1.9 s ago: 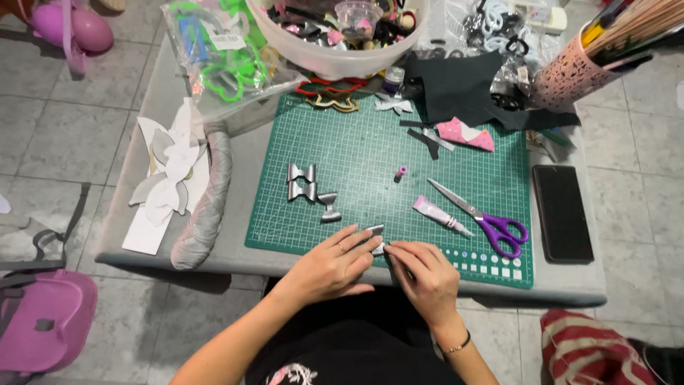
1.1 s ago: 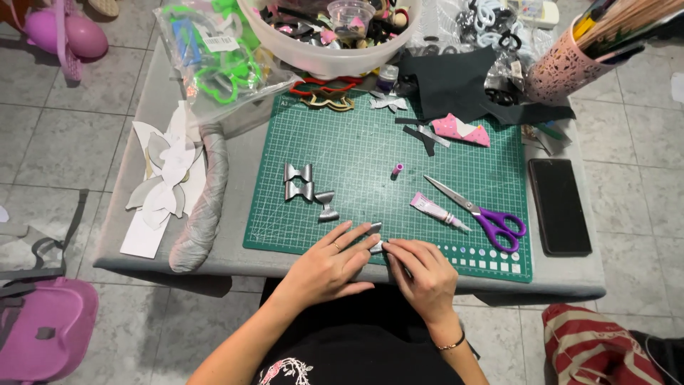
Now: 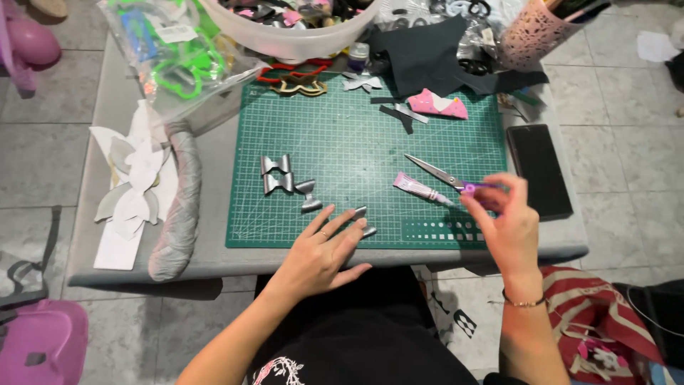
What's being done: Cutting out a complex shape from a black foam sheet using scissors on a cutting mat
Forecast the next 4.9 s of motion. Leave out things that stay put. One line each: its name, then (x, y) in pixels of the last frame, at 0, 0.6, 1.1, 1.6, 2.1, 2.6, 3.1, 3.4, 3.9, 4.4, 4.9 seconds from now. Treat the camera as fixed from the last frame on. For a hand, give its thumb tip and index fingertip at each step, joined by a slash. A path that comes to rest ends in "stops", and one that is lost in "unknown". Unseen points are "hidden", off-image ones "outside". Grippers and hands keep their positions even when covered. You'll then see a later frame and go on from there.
small purple glue cap: (469, 189) (455, 205) (439, 195) (436, 193) (435, 192) (430, 188) (431, 189) (429, 184) (397, 140) (368, 99) (368, 99)
pink and silver glue tube: (417, 187) (417, 187) (406, 178) (401, 175) (398, 175) (397, 170) (397, 170) (396, 170) (341, 110) (334, 104) (334, 104)
right hand: (465, 199)/(490, 183) (455, 209)/(460, 203) (443, 196)/(446, 192) (440, 197)/(444, 190) (432, 196)/(443, 189) (431, 189)/(439, 187) (426, 189)/(436, 186) (411, 186)/(418, 172) (354, 116)/(355, 103) (360, 168)/(358, 155) (365, 238)/(365, 229)

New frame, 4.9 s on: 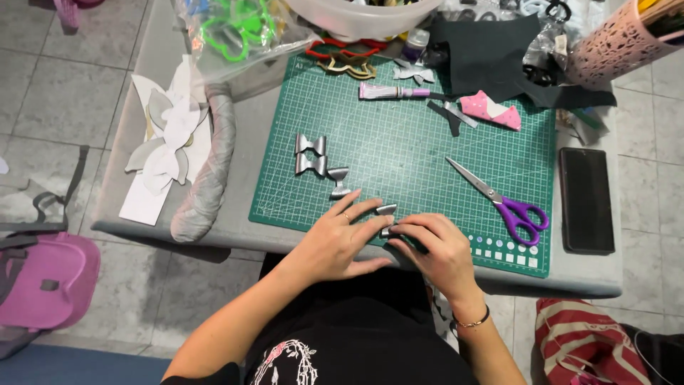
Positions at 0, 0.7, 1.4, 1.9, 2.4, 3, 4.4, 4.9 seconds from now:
silver bow: (387, 220) (387, 219) (390, 207) (400, 207) (376, 195) (371, 178) hidden hidden
pair of silver bows: (310, 155) (310, 155) (310, 155) (310, 155) (310, 155) (308, 154) (297, 164) (297, 129)
left hand: (392, 260)/(392, 218) (367, 202)/(363, 192) (385, 214)/(386, 189) (389, 208)/(396, 186) (310, 179)/(312, 166) (300, 167)/(301, 155) (274, 194)/(266, 178) (275, 194)/(269, 179)
right hand: (391, 238)/(393, 229) (382, 235)/(390, 224) (403, 214)/(402, 209) (414, 202)/(419, 182) (388, 201)/(388, 184) (374, 178)/(385, 171) (310, 187)/(297, 148) (305, 148)/(290, 103)

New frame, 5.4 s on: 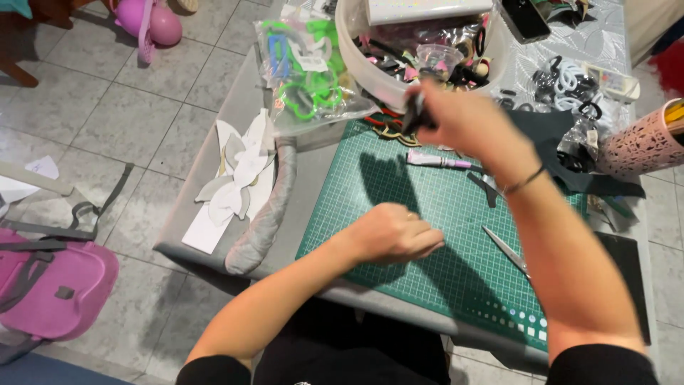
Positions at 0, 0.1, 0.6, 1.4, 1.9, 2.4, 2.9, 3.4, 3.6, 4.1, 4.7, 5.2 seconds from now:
pair of silver bows: (417, 112) (432, 74) (387, 60) hidden hidden hidden hidden hidden hidden hidden hidden hidden
black and grey scrap strips: (486, 186) (486, 186) (485, 183) (484, 177) (476, 186) (493, 94) hidden hidden hidden hidden hidden hidden
black foam sheet: (545, 139) (545, 139) (545, 139) (545, 139) (545, 139) (545, 139) (545, 139) (526, 148) (547, 139) (547, 213) (467, 209) (430, 228)
left hand: (439, 240)/(427, 239) (449, 222)/(431, 224) (432, 199)/(424, 197) (429, 207)/(429, 205) (429, 204)/(428, 204) (428, 202)/(423, 203) (427, 204)/(423, 202) (427, 205)/(423, 206) (427, 206)/(424, 206) (457, 274)/(475, 216) (403, 265)/(476, 295) (439, 307)/(458, 279)
right hand: (421, 141)/(421, 98) (434, 96)/(431, 56) (394, 72)/(389, 44) (479, 191)/(485, 169) (485, 197)/(490, 191) (491, 99)/(502, 93) (411, 57)/(414, 47) (525, 146)/(528, 109) (557, 126)/(565, 118) (607, 192)/(620, 185) (503, 190)/(504, 187) (475, 222)/(480, 208)

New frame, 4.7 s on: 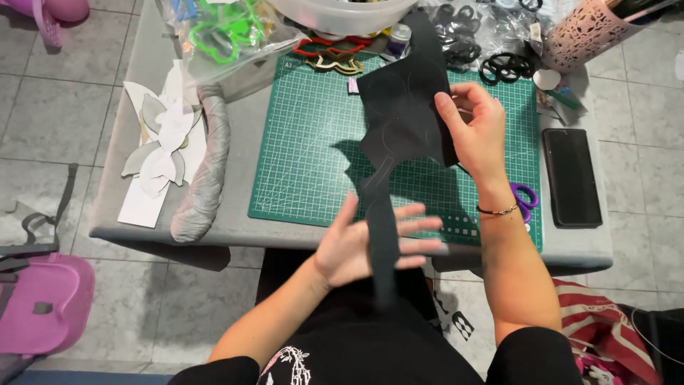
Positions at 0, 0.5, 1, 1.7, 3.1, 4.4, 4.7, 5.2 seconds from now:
black foam sheet: (404, 120) (370, 148) (365, 184) (369, 174) (368, 176) (367, 177) (368, 171) (374, 169)
purple-handled scissors: (519, 198) (519, 198) (519, 198) (496, 181) (443, 243) (446, 244) (493, 245) (519, 242)
left hand: (348, 190)/(426, 207) (392, 225)/(410, 196) (436, 242)/(413, 185) (427, 196)/(431, 207) (425, 201)/(418, 218) (433, 205)/(432, 213) (434, 192)/(440, 173) (455, 226)/(436, 218)
right hand: (440, 95)/(442, 93) (414, 132)/(417, 117) (446, 226)/(453, 214) (524, 207)/(511, 178) (421, 276)/(421, 277) (418, 261)/(427, 273) (469, 258)/(461, 270) (464, 248)/(477, 259)

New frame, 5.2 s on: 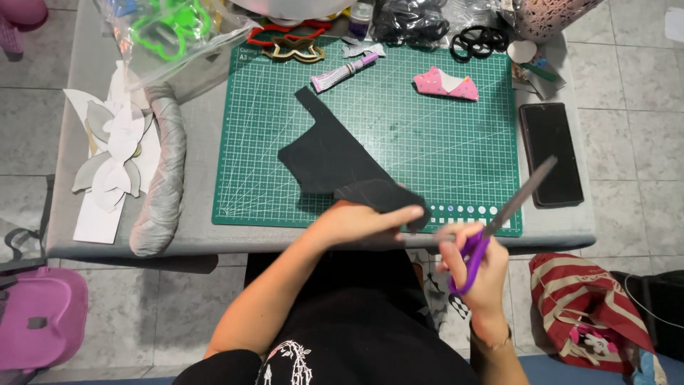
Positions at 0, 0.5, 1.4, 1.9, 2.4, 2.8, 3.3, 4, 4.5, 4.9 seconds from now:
black foam sheet: (337, 166) (328, 156) (342, 141) (341, 137) (339, 137) (338, 137) (339, 138) (344, 144) stops
purple-handled scissors: (486, 234) (499, 192) (428, 223) (401, 237) (404, 235) stops
left hand: (422, 220)/(408, 211) (379, 205)/(373, 181) (376, 183)/(368, 148) (384, 193)/(373, 158) (387, 195)/(380, 155) (386, 196)/(377, 159) (390, 199)/(372, 164) (391, 198)/(356, 194) (389, 200)/(355, 188) (389, 207)/(354, 192)
right hand: (437, 240)/(452, 250) (452, 203)/(470, 207) (411, 264)/(403, 242) (385, 275)/(386, 259) (385, 272)/(389, 258) (383, 270)/(391, 257) (384, 270)/(389, 258) (382, 269)/(376, 260) (383, 271)/(383, 258) (387, 274)/(381, 263)

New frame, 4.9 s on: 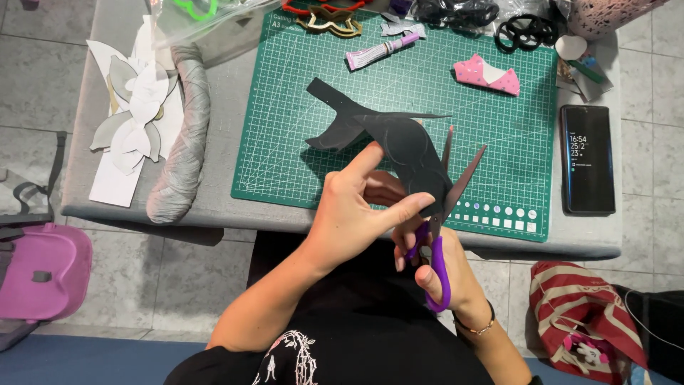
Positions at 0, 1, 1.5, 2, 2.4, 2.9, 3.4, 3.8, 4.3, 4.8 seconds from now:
black foam sheet: (390, 134) (403, 142) (409, 144) (413, 145) (413, 150) (420, 153) (428, 159) (428, 161) (428, 163) (422, 161)
purple-handled scissors: (435, 229) (435, 236) (433, 238) (434, 243) (435, 246) (437, 243) (441, 241) (446, 243) (449, 242) (440, 246)
left hand: (429, 203)/(392, 183) (426, 199)/(418, 157) (424, 201)/(424, 144) (419, 204)/(412, 158) (415, 207)/(398, 179) (416, 213)/(418, 161) (416, 221)/(422, 165) (418, 224)/(412, 183) (417, 227)/(422, 172) (411, 205)/(411, 152)
right hand: (421, 273)/(406, 259) (422, 281)/(421, 265) (426, 290)/(420, 270) (424, 290)/(427, 276) (426, 298)/(434, 281) (437, 296)/(437, 278) (450, 300)/(442, 272) (445, 299)/(458, 275) (442, 298)/(463, 275) (433, 294)/(434, 279)

